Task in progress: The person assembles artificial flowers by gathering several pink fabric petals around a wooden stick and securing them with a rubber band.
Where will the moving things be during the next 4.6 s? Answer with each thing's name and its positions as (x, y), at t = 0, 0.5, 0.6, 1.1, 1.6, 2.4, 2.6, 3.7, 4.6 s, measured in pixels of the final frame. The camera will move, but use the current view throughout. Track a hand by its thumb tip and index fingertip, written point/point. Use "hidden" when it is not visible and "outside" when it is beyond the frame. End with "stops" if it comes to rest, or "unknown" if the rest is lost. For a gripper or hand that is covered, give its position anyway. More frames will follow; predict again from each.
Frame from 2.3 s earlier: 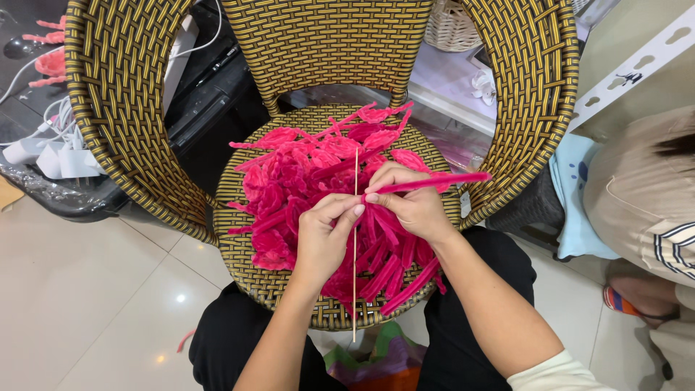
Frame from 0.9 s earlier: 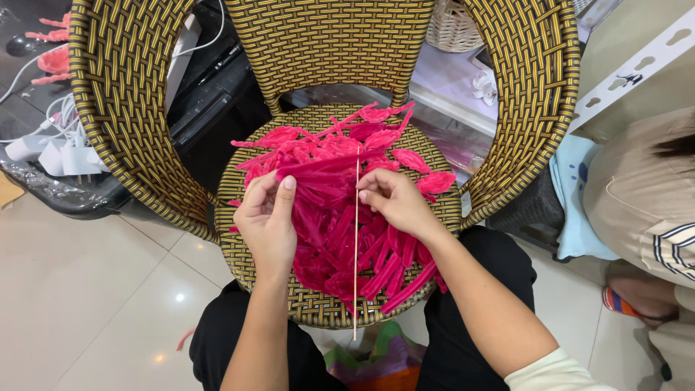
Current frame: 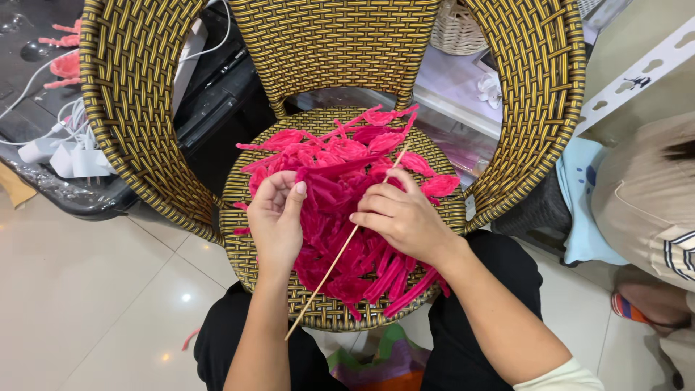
thin wooden stick: (347, 241) (411, 171) (411, 169) (380, 183) (408, 193) (390, 200) (385, 205) (374, 216) (411, 182)
dark pink pipe cleaner: (307, 212) (291, 207) (299, 206) (342, 222) (364, 217) (360, 227) (359, 231) (350, 229) (360, 194)
dark pink pipe cleaner: (340, 167) (354, 165) stops
left hand: (301, 184)/(296, 173) (291, 183)/(278, 166) (302, 184)/(272, 159) (351, 203)/(337, 175) (366, 212)/(359, 197) (357, 213)/(359, 206) (356, 212)/(356, 209) (348, 204)/(347, 204) (336, 202)/(332, 201)
right hand: (363, 220)/(355, 221) (433, 171)/(415, 169) (433, 170)/(414, 167) (398, 187)/(385, 179) (376, 193)/(366, 182) (371, 206)/(367, 208) (365, 217)/(365, 219) (352, 232)/(357, 228) (386, 188)/(385, 185)

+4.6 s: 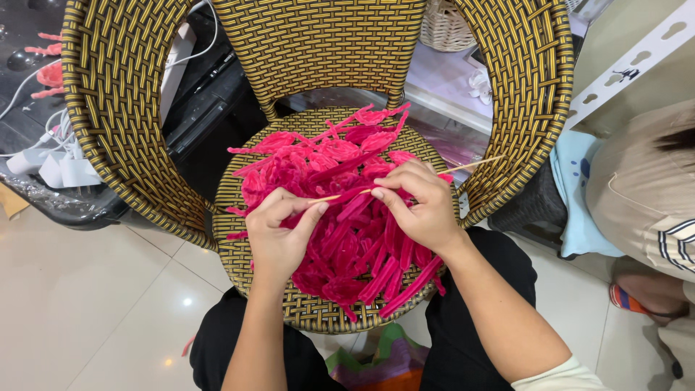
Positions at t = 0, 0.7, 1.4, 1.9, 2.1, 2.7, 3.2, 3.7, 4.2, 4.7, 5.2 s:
thin wooden stick: (400, 181) (394, 190) (403, 179) (383, 202) (407, 183) (395, 185) (412, 181) (407, 181) (395, 190) (421, 177) (387, 195)
dark pink pipe cleaner: (350, 195) (340, 208) (356, 197) (350, 215) (344, 205) (355, 207) (348, 210) (353, 201) (346, 216) (354, 191) (351, 216)
left hand: (326, 204)/(321, 203) (317, 200)/(315, 200) (340, 202)/(338, 199) (341, 199)/(335, 199) (321, 201)/(323, 201) (341, 203)/(337, 203) (328, 216)/(328, 216) (339, 203)/(336, 202) (328, 216)/(326, 218) (335, 199)/(332, 197) (340, 209)/(339, 208)
right hand: (375, 188)/(375, 185) (357, 213)/(363, 208) (379, 186)/(380, 184) (352, 225)/(358, 217) (364, 208)/(370, 204) (364, 204)/(369, 201) (365, 206)/(371, 202) (369, 197)/(373, 193) (359, 213)/(365, 209) (371, 185)/(377, 183) (356, 216)/(362, 211)

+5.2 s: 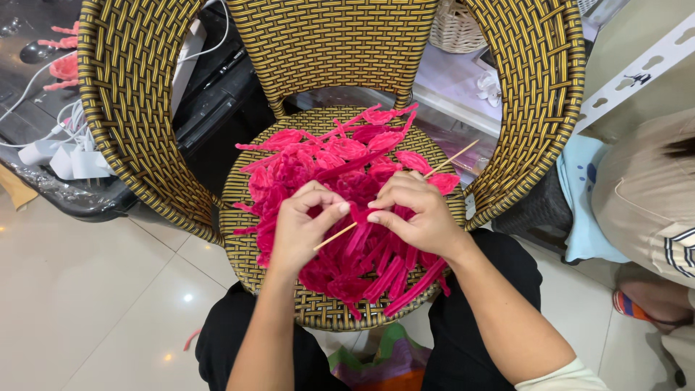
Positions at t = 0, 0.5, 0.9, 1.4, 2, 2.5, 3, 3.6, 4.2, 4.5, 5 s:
thin wooden stick: (396, 194) (433, 178) (399, 187) (435, 178) (398, 188) (423, 179) (441, 174) (433, 177) (430, 174) (432, 173) (437, 171)
dark pink pipe cleaner: (359, 215) (365, 187) (362, 204) (360, 194) (367, 203) (371, 217) (365, 196) (360, 210) stops
left hand: (348, 207)/(347, 206) (347, 194)/(343, 195) (358, 206)/(355, 202) (348, 204)/(344, 203) (363, 207)/(362, 203) (358, 220)/(359, 221) (350, 206)/(354, 203) (345, 214)/(351, 215) (345, 220)/(350, 225) (344, 211)/(346, 215) (349, 217)/(349, 218)
right hand: (365, 214)/(371, 210) (378, 183)/(384, 180) (369, 201)/(373, 199) (371, 191)/(378, 189) (376, 200)/(379, 199) (378, 212)/(388, 214) (376, 192)/(382, 190) (369, 204)/(375, 201) (371, 212)/(377, 210) (373, 205)/(379, 203) (372, 205)/(376, 201)

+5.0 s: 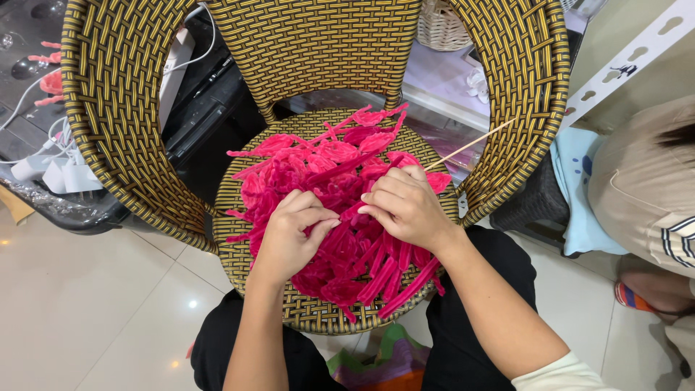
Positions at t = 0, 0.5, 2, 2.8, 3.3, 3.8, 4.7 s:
thin wooden stick: (424, 171) (424, 174) (358, 189) (380, 175) (390, 181) (403, 186) (390, 198)
dark pink pipe cleaner: (350, 214) (349, 214) (344, 211) (380, 196) hidden hidden hidden
dark pink pipe cleaner: hidden hidden hidden hidden (320, 198) (336, 193) (361, 205)
left hand: (338, 219)/(338, 221) (338, 222)/(338, 219) (327, 206)/(338, 189) (345, 203)/(348, 201) (311, 181)/(312, 172) (334, 194)/(315, 193) (348, 207)/(349, 205)
right hand: (360, 207)/(365, 203) (355, 210)/(362, 205) (367, 196)/(336, 193) (367, 198)/(364, 188) (400, 184)/(379, 181) (371, 185)/(365, 181) (367, 201)/(364, 205)

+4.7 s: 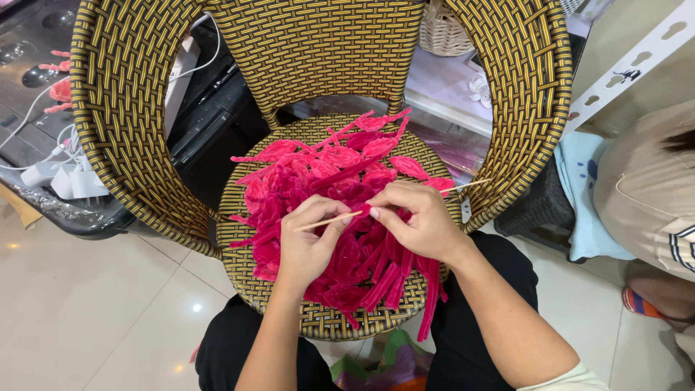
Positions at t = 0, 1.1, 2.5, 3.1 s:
thin wooden stick: (392, 204) (404, 186) (405, 183) (393, 198)
dark pink pipe cleaner: (364, 211) (356, 196) (359, 197) (347, 211)
left hand: (350, 212)/(352, 211) (345, 206)/(345, 205) (341, 206)/(341, 206) (329, 208)/(325, 210)
right hand: (370, 207)/(367, 211) (370, 194)/(371, 194) (370, 190)/(378, 191) (357, 218)/(368, 212)

